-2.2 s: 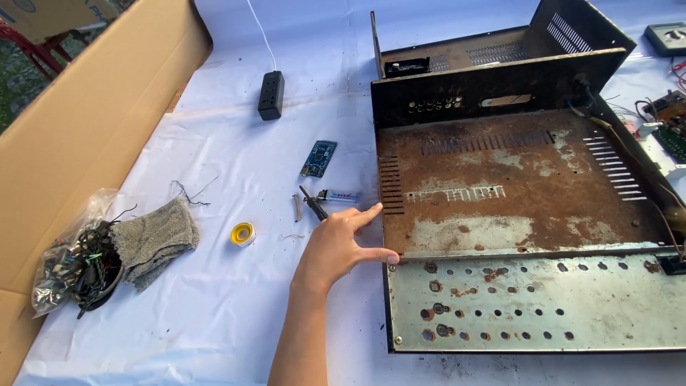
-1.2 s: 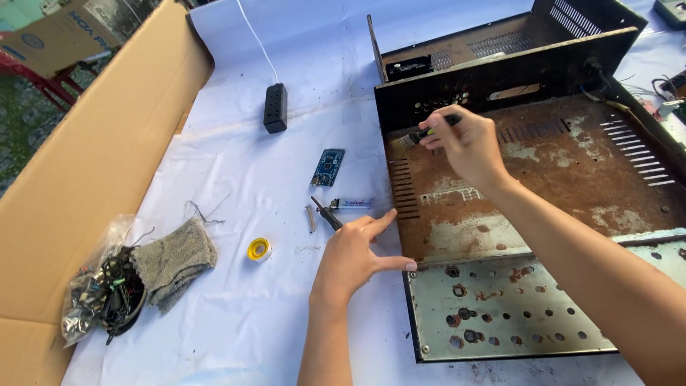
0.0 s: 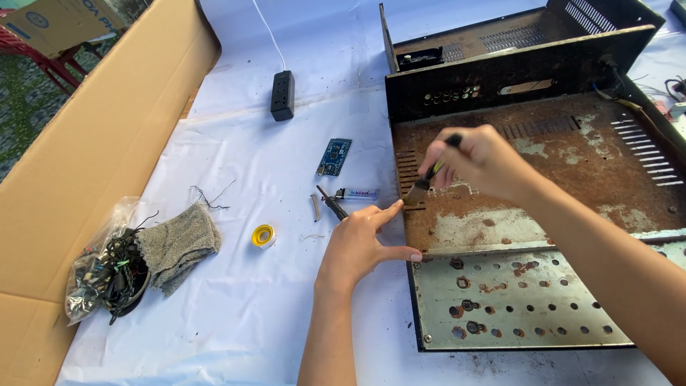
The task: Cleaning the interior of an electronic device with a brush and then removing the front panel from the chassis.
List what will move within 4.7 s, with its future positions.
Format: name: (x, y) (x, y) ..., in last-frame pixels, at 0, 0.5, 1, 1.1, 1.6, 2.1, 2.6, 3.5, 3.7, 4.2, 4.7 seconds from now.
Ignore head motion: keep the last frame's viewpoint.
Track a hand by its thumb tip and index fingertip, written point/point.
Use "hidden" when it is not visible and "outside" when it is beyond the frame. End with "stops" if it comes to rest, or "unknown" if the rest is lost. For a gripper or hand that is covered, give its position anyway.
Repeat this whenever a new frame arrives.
black-handled paintbrush: (431, 174) (415, 124) (430, 179) (429, 173) (410, 127) (419, 166) (413, 140) (423, 165) (424, 146) (427, 153) (427, 155)
right hand: (431, 147)/(426, 168) (410, 110)/(407, 121) (422, 162)/(423, 181) (422, 145)/(422, 168) (407, 115)/(407, 125) (411, 137)/(413, 161) (404, 125)/(405, 144) (418, 138)/(416, 165) (424, 123)/(420, 145) (423, 123)/(420, 151) (427, 117)/(418, 148)

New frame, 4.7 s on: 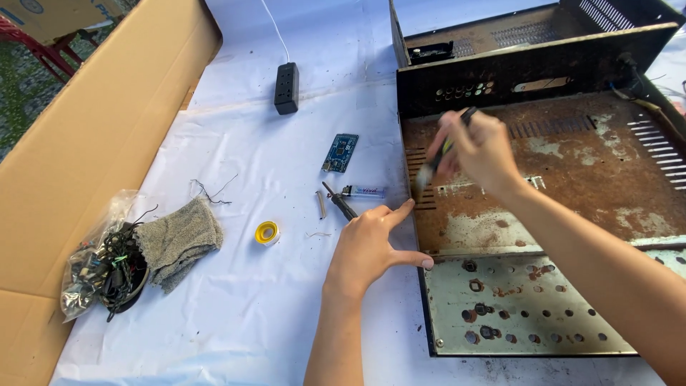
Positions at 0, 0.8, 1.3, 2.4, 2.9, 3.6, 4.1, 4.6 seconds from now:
black-handled paintbrush: (442, 153) (455, 109) (424, 136) (446, 144) (457, 165) (450, 166) (451, 169) (449, 132)
right hand: (444, 113)/(433, 146) (468, 77)/(454, 100) (419, 133)/(417, 143) (455, 143)/(441, 143) (445, 169)/(442, 178) (442, 170)/(438, 179) (445, 150)/(444, 168) (447, 125)/(435, 131)

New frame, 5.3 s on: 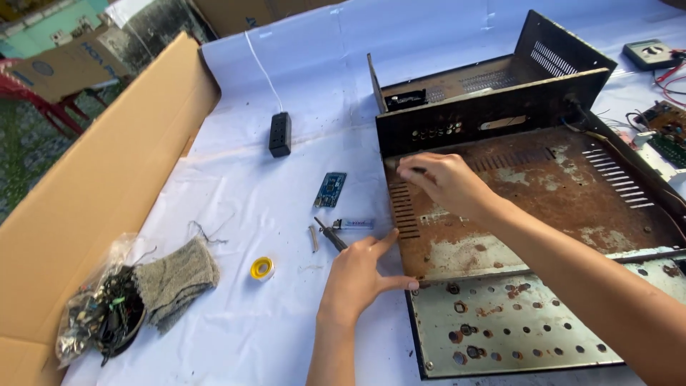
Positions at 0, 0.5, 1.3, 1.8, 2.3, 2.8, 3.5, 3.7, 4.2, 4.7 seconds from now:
black-handled paintbrush: (405, 168) (405, 188) (417, 216) (417, 189) (405, 170) (410, 206) (398, 189) (405, 192) (480, 162) outside
right hand: (404, 174)/(397, 169) (407, 193)/(406, 194) (420, 208)/(419, 215) (410, 171)/(412, 183) (404, 168)/(405, 172) (408, 188)/(410, 198) (401, 185)/(404, 191) (414, 189)/(407, 188) (503, 144)/(487, 151) outside

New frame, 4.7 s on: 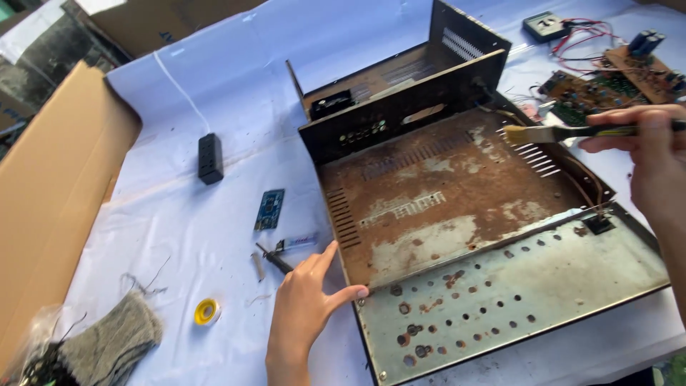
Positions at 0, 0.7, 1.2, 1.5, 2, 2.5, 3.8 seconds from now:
black-handled paintbrush: (595, 132) outside outside (651, 203) stops
metal front panel with holes and handles: (520, 292) (520, 292) (520, 292) (511, 286) (522, 286) (533, 270) (499, 238)
left hand: (367, 288)/(333, 240) (372, 268)/(358, 241) (489, 372)/(465, 323) (468, 359)/(449, 321) (399, 376)/(386, 356) (378, 337)/(368, 328) (364, 307)/(350, 333)
right hand: (653, 105)/(617, 122) outside outside/(676, 209) outside unknown

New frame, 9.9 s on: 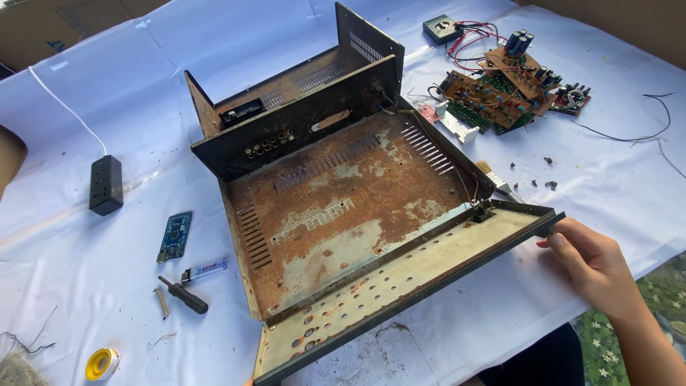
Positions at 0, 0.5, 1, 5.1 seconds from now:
metal front panel with holes and handles: (420, 287) (417, 290) (397, 266) (394, 278)
right hand: (555, 239)/(541, 238) (554, 240)/(535, 236) (540, 212)/(524, 206) unknown

